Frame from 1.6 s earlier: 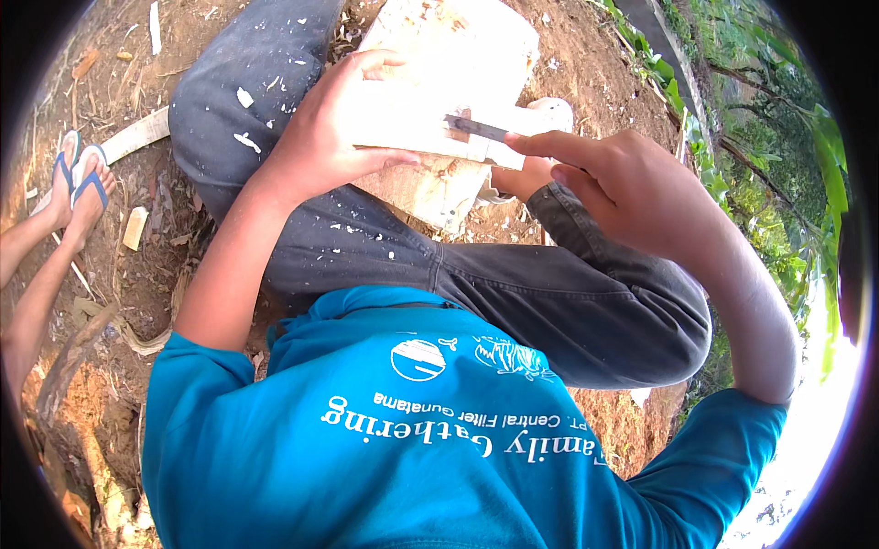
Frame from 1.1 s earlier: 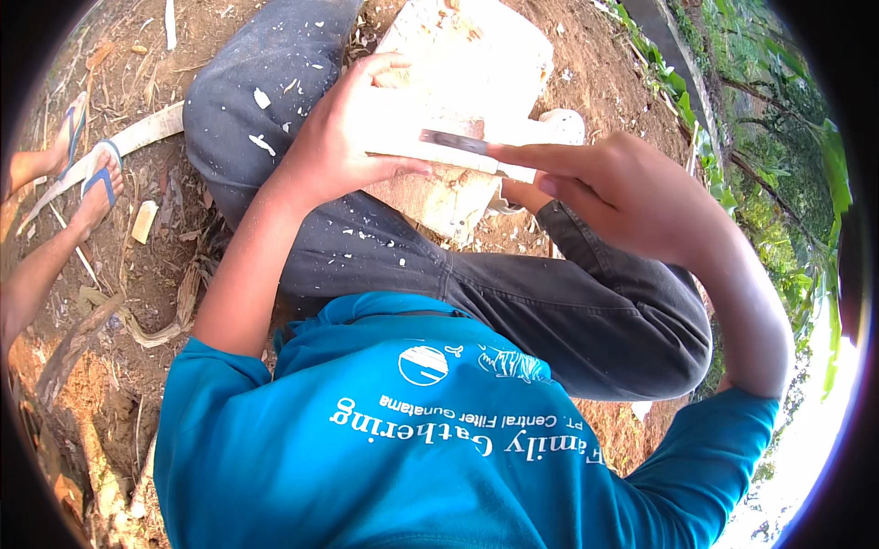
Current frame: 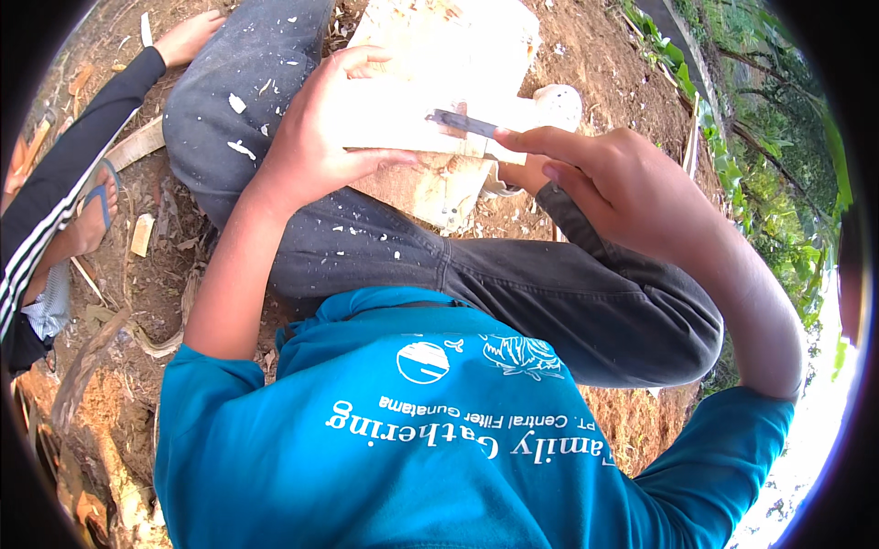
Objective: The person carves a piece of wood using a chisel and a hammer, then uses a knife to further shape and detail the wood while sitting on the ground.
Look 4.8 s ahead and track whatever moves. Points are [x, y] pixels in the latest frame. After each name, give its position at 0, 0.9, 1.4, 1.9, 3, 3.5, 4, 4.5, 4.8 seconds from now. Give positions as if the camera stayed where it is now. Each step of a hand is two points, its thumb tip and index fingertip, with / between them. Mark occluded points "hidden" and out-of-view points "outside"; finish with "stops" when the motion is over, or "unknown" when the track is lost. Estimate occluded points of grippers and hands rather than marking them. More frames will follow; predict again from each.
blue-handled chisel: [494, 133] [505, 140] [466, 123] [512, 135] [504, 137] [507, 126] [511, 139] [497, 139] [493, 135]
left hand: [410, 160]/[384, 56] [412, 166]/[385, 53] [409, 161]/[363, 46] [409, 164]/[367, 50] [411, 164]/[372, 54] [409, 162]/[363, 51] stops
right hand: [564, 168]/[513, 141] [567, 179]/[528, 152] [547, 157]/[492, 134] [600, 159]/[529, 141] [579, 170]/[521, 147] [591, 155]/[535, 127] [586, 162]/[534, 142] [568, 159]/[517, 142] [570, 156]/[517, 140]

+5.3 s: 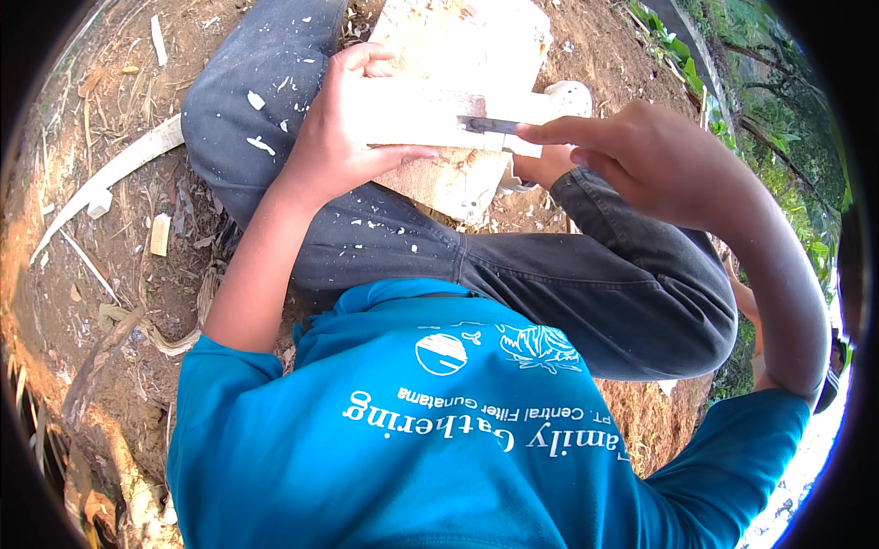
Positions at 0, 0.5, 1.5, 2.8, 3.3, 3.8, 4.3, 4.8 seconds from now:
blue-handled chisel: [516, 129] [509, 130] [507, 128] [493, 125] [567, 119] [553, 103] [535, 117] [534, 103]
left hand: [429, 157]/[384, 52] [427, 157]/[378, 51] [430, 156]/[380, 52] [427, 154]/[365, 51] [422, 144]/[372, 46] [431, 147]/[388, 53] [427, 143]/[382, 53] [419, 138]/[380, 46]
right hand: [584, 160]/[539, 138] [572, 159]/[527, 136] [563, 158]/[521, 132] [562, 153]/[508, 127] [640, 153]/[593, 114] [616, 99]/[575, 86] [610, 148]/[561, 119] [607, 104]/[564, 91]

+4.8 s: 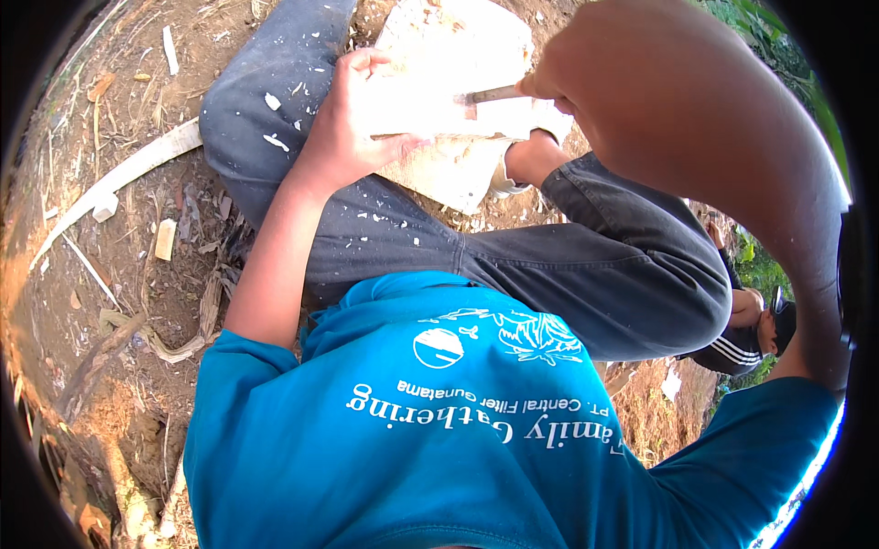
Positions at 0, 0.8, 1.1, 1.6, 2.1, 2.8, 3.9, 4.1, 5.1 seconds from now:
blue-handled chisel: [519, 91] [540, 117] [576, 139] [619, 136] [627, 143] [577, 80] [599, 80] [617, 86] [522, 21]
small pale wood block: [446, 110] [444, 109] [431, 122] [430, 114] [438, 110] [421, 87] [445, 115] stops
left hand: [420, 136]/[385, 54] [427, 140]/[380, 58] [439, 149]/[389, 95] [326, 101]/[330, 75] [416, 94]/[411, 68] [367, 79]/[369, 60] [386, 129]/[376, 120] [373, 99]/[363, 90] [595, 463]/[624, 439]
right hand: [579, 85]/[543, 80] [588, 145]/[544, 116] [632, 173]/[609, 130] [671, 143]/[678, 88] [661, 149]/[653, 90] [604, 92]/[577, 14] [658, 83]/[641, 34] [674, 90]/[649, 35] outside

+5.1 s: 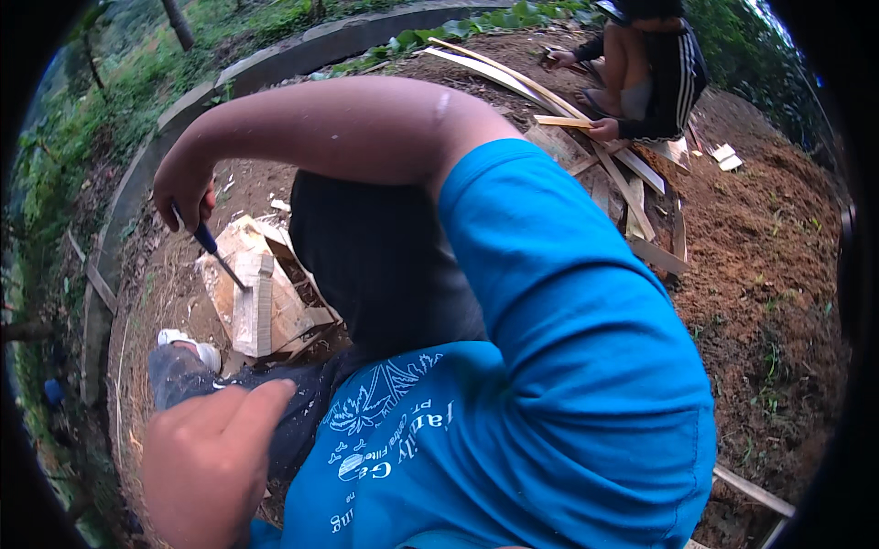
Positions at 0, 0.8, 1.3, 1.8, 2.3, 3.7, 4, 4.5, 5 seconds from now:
blue-handled chisel: [210, 244] [197, 250] [183, 265] [207, 247] [219, 254] [184, 265] [171, 271] [209, 242] [213, 234]
hammer with brown handle: hidden hidden hidden hidden hidden hidden hidden [412, 80] [250, 129]
left hand: [273, 419]/[291, 386] [310, 441]/[285, 429] [329, 477]/[301, 469] [341, 470]/[312, 462] [315, 475]/[298, 466] [174, 243]/[173, 236] [169, 247]/[169, 245] [210, 218]/[215, 220] [223, 216]/[227, 214]
right hand: [188, 235]/[178, 233] [167, 253]/[170, 243] [158, 270]/[164, 256] [194, 226]/[179, 213] [224, 229]/[205, 219] [380, 123]/[383, 124] [437, 241]/[447, 228] [417, 96]/[410, 93] [242, 138]/[243, 123]

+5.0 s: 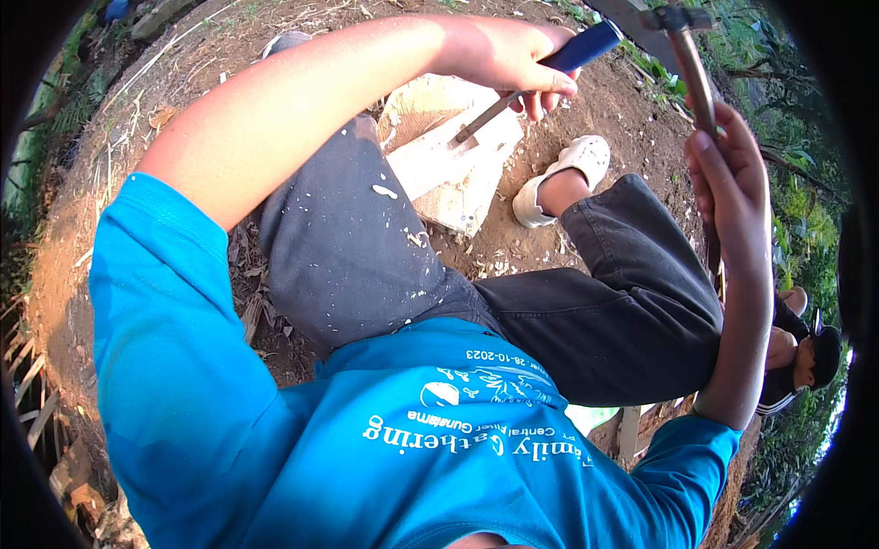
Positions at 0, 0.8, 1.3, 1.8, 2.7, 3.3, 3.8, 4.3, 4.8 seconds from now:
blue-handled chisel: [536, 78] [503, 83] [545, 87] [510, 74] [539, 64] [542, 70] [546, 75] stops
hammer with brown handle: [705, 124] [704, 127] [706, 100] [732, 130] [725, 108] [724, 107] [708, 111] [699, 109] [696, 109]
left hand: [582, 95]/[564, 85] [491, 133]/[484, 86] [515, 129]/[517, 81] [524, 105]/[504, 72] [581, 51]/[561, 27] [587, 71]/[576, 39] [592, 76]/[578, 50] [590, 77]/[570, 54] [588, 75]/[565, 59]
right hand: [704, 126]/[695, 98] [703, 76]/[669, 48] [703, 78]/[674, 51] [743, 93]/[707, 58] [723, 93]/[700, 64] [717, 104]/[708, 70] [704, 109]/[701, 82] [689, 104]/[691, 80] [691, 101]/[692, 79]

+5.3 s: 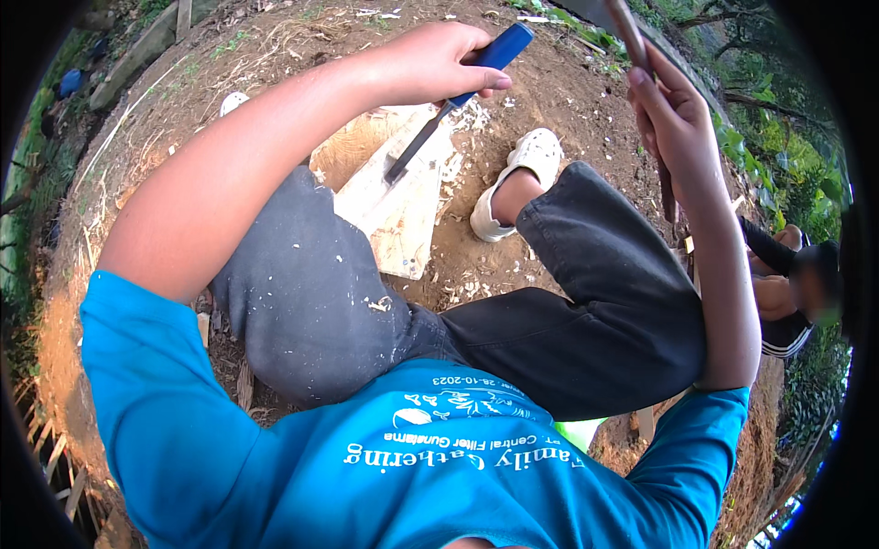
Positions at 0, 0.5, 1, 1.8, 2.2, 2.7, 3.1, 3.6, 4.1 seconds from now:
blue-handled chisel: [459, 100] [462, 99] [460, 102] [467, 102] [461, 103] [464, 102] [457, 103] [442, 86] [442, 93]
hammer with brown handle: [648, 85] [637, 83] [676, 85] [637, 92] [623, 100] [637, 97] [641, 98] [639, 97] [647, 85]
left hand: [513, 86]/[492, 78] [518, 82]/[495, 79] [508, 80]/[487, 79] [512, 81]/[494, 87] [512, 84]/[490, 92] [510, 86]/[485, 76] [506, 80]/[491, 71] [497, 51]/[479, 42] [498, 48]/[481, 56]
right hand: [623, 80]/[621, 52] [612, 81]/[613, 52] [665, 54]/[649, 38] [618, 75]/[601, 64] [607, 79]/[592, 72] [618, 75]/[605, 63] [635, 74]/[618, 53] [628, 75]/[608, 53] [641, 60]/[620, 37]

